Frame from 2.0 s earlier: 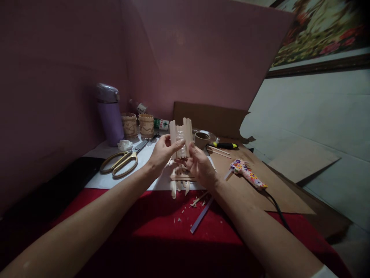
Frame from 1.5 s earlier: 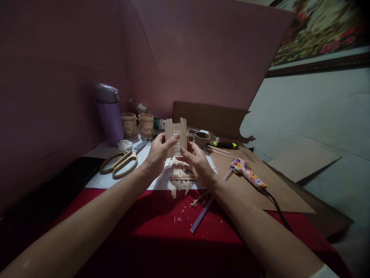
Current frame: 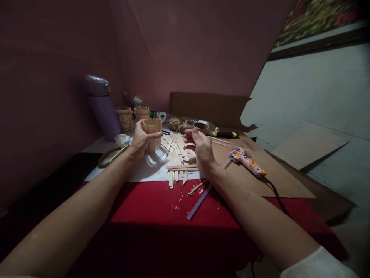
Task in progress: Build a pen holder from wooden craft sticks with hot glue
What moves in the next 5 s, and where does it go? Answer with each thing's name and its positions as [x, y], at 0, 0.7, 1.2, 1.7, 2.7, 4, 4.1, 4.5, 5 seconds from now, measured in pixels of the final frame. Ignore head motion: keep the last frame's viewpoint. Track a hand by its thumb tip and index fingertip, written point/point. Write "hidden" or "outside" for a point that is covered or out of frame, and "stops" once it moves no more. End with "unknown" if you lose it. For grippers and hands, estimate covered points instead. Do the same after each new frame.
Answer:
craft stick pen holder: [153, 136] [148, 134] [146, 134] [149, 133] [153, 136] [177, 149] stops
wooden craft stick: [182, 167] [182, 167] [181, 168] [186, 161] [195, 149] [186, 147] [186, 147] [183, 147] [182, 149]
left hand: [165, 134]/[150, 121] [158, 132]/[147, 125] [157, 130]/[146, 124] [159, 129]/[148, 123] [162, 133]/[153, 126] [188, 144]/[187, 139] [189, 144]/[186, 136] [186, 143]/[185, 138] [186, 144]/[184, 139]
right hand: [195, 124]/[185, 132] [179, 156]/[182, 157] [186, 171]/[186, 171] [195, 143]/[194, 150] [195, 150]/[194, 146] [183, 131]/[186, 126] [183, 131]/[185, 126] [182, 133]/[182, 126] [186, 126]/[182, 127]

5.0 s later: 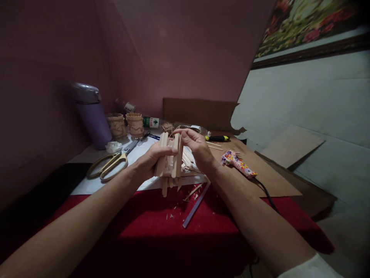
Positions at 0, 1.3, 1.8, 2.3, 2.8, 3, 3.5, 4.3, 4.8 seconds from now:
craft stick pen holder: [169, 155] [171, 159] [171, 159] [147, 141] [148, 146] [148, 145] [150, 145] [149, 145] [148, 141]
left hand: [179, 150]/[178, 145] [184, 154]/[180, 147] [182, 156]/[179, 145] [158, 141]/[146, 125] [158, 147]/[148, 130] [158, 147]/[148, 130] [160, 148]/[150, 133] [160, 146]/[151, 135] [153, 135]/[153, 134]
right hand: [179, 133]/[175, 133] [179, 138]/[180, 139] [179, 138]/[179, 137] [187, 127]/[182, 133] [180, 133]/[174, 143] [174, 139]/[167, 141] [159, 141]/[150, 131] [161, 145]/[155, 130] [159, 148]/[159, 137]

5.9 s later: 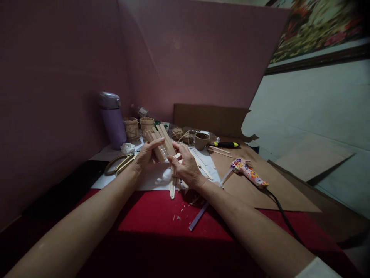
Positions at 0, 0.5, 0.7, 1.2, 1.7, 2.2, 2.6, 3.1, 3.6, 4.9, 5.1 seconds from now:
left hand: [165, 140]/[166, 139] [164, 139]/[165, 138] [166, 140]/[167, 139] [166, 139]/[167, 138] [165, 137]/[165, 136] [167, 147]/[158, 135] [168, 150]/[159, 136] [168, 149]/[158, 139] [169, 150]/[159, 139] [161, 140]/[160, 139] [160, 140]/[164, 138]
right hand: [168, 156]/[168, 142] [168, 156]/[168, 145] [169, 156]/[165, 147] [166, 158]/[164, 151] [169, 157]/[166, 152] [179, 149]/[176, 150] [179, 149]/[176, 152] [178, 149]/[176, 155] [177, 151]/[176, 156] [176, 152]/[173, 152] [173, 156]/[172, 151]

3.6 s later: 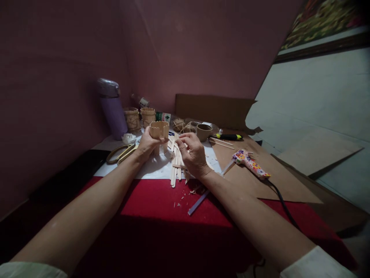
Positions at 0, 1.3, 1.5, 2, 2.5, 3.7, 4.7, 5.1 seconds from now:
left hand: [170, 140]/[159, 129] [161, 130]/[161, 128] [160, 129]/[164, 128] [161, 127]/[166, 128] [165, 127]/[167, 131] [170, 128]/[165, 126] [171, 128]/[166, 128] [172, 127]/[167, 130]
right hand: [177, 140]/[176, 146] [177, 142]/[174, 142] [174, 146]/[172, 141] [174, 147]/[172, 142] [175, 145]/[172, 139] [174, 147]/[171, 145] [175, 139]/[179, 150] [172, 141]/[177, 150]

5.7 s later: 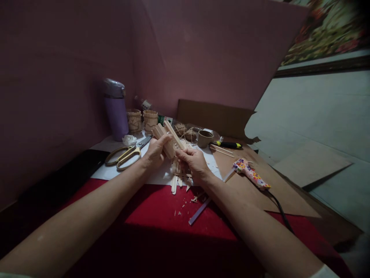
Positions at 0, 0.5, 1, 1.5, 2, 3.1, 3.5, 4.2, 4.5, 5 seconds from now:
craft stick pen holder: [169, 141] [169, 140] [169, 140] [170, 140] [169, 139] [162, 139] stops
left hand: [176, 135]/[170, 135] [175, 133]/[172, 136] [175, 133]/[171, 134] [177, 134]/[172, 135] [177, 134]/[172, 137] [171, 147]/[162, 133] [171, 147]/[163, 132] [171, 146]/[162, 131] [171, 146]/[163, 132] [171, 143]/[160, 127]
right hand: [174, 149]/[180, 157] [182, 142]/[178, 155] [176, 148]/[179, 157] [177, 147]/[180, 156] [180, 143]/[178, 153] [181, 143]/[179, 151] [171, 135]/[165, 129] [165, 132]/[164, 134] stops

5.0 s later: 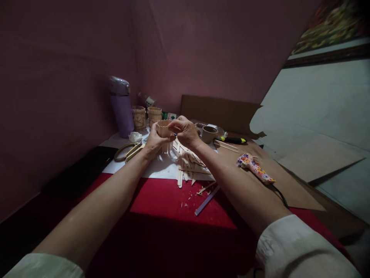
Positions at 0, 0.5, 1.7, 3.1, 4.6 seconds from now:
left hand: [176, 138]/[164, 124] [177, 141]/[167, 125] [176, 142]/[167, 127] [171, 131]/[168, 128] [178, 131]/[173, 131]
right hand: [170, 128]/[168, 130] [172, 128]/[169, 130] [170, 129]/[168, 131] [173, 148]/[170, 143] [177, 145]/[171, 144]

